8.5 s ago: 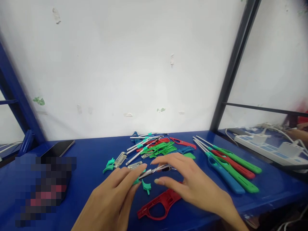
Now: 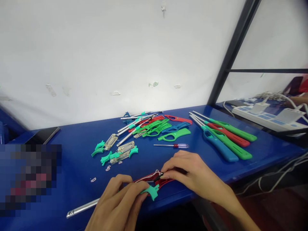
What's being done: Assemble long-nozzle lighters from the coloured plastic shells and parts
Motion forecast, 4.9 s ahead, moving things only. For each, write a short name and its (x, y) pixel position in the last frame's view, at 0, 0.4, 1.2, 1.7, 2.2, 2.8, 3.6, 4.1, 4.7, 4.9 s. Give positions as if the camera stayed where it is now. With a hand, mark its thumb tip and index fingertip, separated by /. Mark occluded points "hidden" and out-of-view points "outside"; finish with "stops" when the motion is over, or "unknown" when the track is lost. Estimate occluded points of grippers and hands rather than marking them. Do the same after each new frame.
long metal nozzle with wired igniter: (96, 201) (102, 194) (103, 194) (103, 194) (103, 194) (98, 197) (95, 199) (98, 198) stops
teal plastic trigger: (152, 191) (153, 193) (154, 196) (155, 200) (155, 202) (146, 186) (148, 185) (151, 183) (153, 185) (153, 186)
left hand: (140, 194)/(149, 186) (141, 194)/(150, 188) (141, 196)/(151, 189) (141, 194)/(151, 196) (142, 195)/(149, 194) (132, 196)/(141, 177) (133, 193)/(144, 182) (139, 188)/(148, 183) stops
right hand: (161, 174)/(162, 176) (161, 174)/(162, 176) (161, 172)/(162, 174) (161, 173)/(163, 175) (161, 171)/(162, 173) (161, 176)/(161, 174) (161, 178)/(160, 178) (163, 178)/(160, 179) (162, 182)/(160, 182) (162, 182)/(160, 183)

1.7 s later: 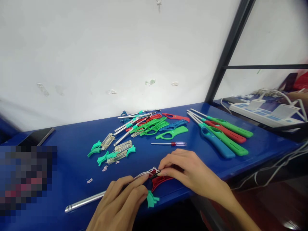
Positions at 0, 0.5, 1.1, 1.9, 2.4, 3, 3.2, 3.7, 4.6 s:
long metal nozzle with wired igniter: (99, 196) (99, 195) (93, 199) (90, 201) (93, 200) (95, 200) stops
teal plastic trigger: (152, 200) (152, 201) (143, 185) (145, 185) (149, 183) (150, 184) (151, 185) stops
left hand: (138, 194)/(148, 195) (139, 195)/(146, 193) (129, 196)/(138, 177) (130, 193)/(142, 181) (136, 188)/(145, 182) (135, 187)/(145, 181) (136, 188)/(146, 182) (137, 187)/(148, 181) (134, 189)/(146, 184)
right hand: (158, 172)/(160, 174) (159, 170)/(160, 172) (158, 175)/(158, 173) (158, 177)/(157, 177) (159, 177)/(157, 178) (159, 181)/(157, 181) (159, 181)/(157, 182) (159, 178)/(159, 179) (159, 184)/(159, 183)

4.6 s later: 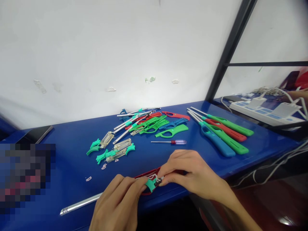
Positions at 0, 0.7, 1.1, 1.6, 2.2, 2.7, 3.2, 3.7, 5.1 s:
teal plastic trigger: (151, 185) (150, 180) stops
left hand: (133, 188)/(146, 182) (135, 182)/(148, 177) (136, 180)/(149, 174) (134, 178)/(147, 173) (131, 179)/(145, 174) (129, 182)/(147, 174) (126, 184)/(145, 175) stops
right hand: (158, 182)/(158, 181) (158, 181)/(158, 178) (158, 181)/(158, 179) (158, 181)/(157, 178) (158, 179)/(157, 177) (158, 181)/(158, 179) (160, 174)/(157, 175) (160, 170)/(158, 176) (158, 162)/(157, 168)

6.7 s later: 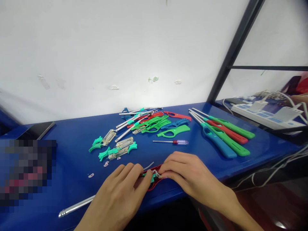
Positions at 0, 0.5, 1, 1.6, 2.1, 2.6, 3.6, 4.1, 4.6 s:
long metal nozzle with wired igniter: (92, 199) (91, 200) (90, 201) (91, 202) (91, 202) (90, 202) (89, 206) (87, 212) (86, 212)
left hand: (138, 180)/(152, 174) (139, 178)/(150, 174) (138, 178)/(151, 173) (138, 181)/(150, 179) (140, 183)/(151, 176) (144, 183)/(149, 181) (142, 183)/(150, 179) (144, 184)/(152, 177) (147, 184)/(153, 177)
right hand: (162, 173)/(159, 178) (160, 173)/(158, 177) (160, 172)/(157, 177) (160, 174)/(159, 181) (160, 179)/(159, 185) (159, 175)/(158, 184) (158, 174)/(159, 174) (160, 173)/(160, 184) (161, 173)/(159, 181)

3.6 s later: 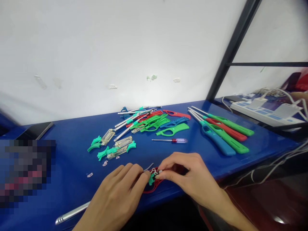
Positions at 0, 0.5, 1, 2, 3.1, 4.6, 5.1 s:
red plastic lighter shell half: (155, 180) (156, 180) (156, 180) (159, 176) (160, 174) (154, 174) (153, 174)
long metal nozzle with wired igniter: (87, 206) (84, 212) (84, 212) (87, 207) (90, 200) (111, 180) (111, 180)
left hand: (140, 182)/(149, 178) (142, 183)/(151, 176) (145, 183)/(152, 176) (147, 181)/(153, 175) (150, 180)/(150, 182) (121, 185)/(130, 174) (117, 182)/(133, 171)
right hand: (156, 173)/(158, 173) (158, 171)/(159, 182) (160, 172)/(157, 180) (167, 175)/(156, 176) (162, 177)/(155, 170) (163, 177)/(154, 169) (161, 177)/(155, 173)

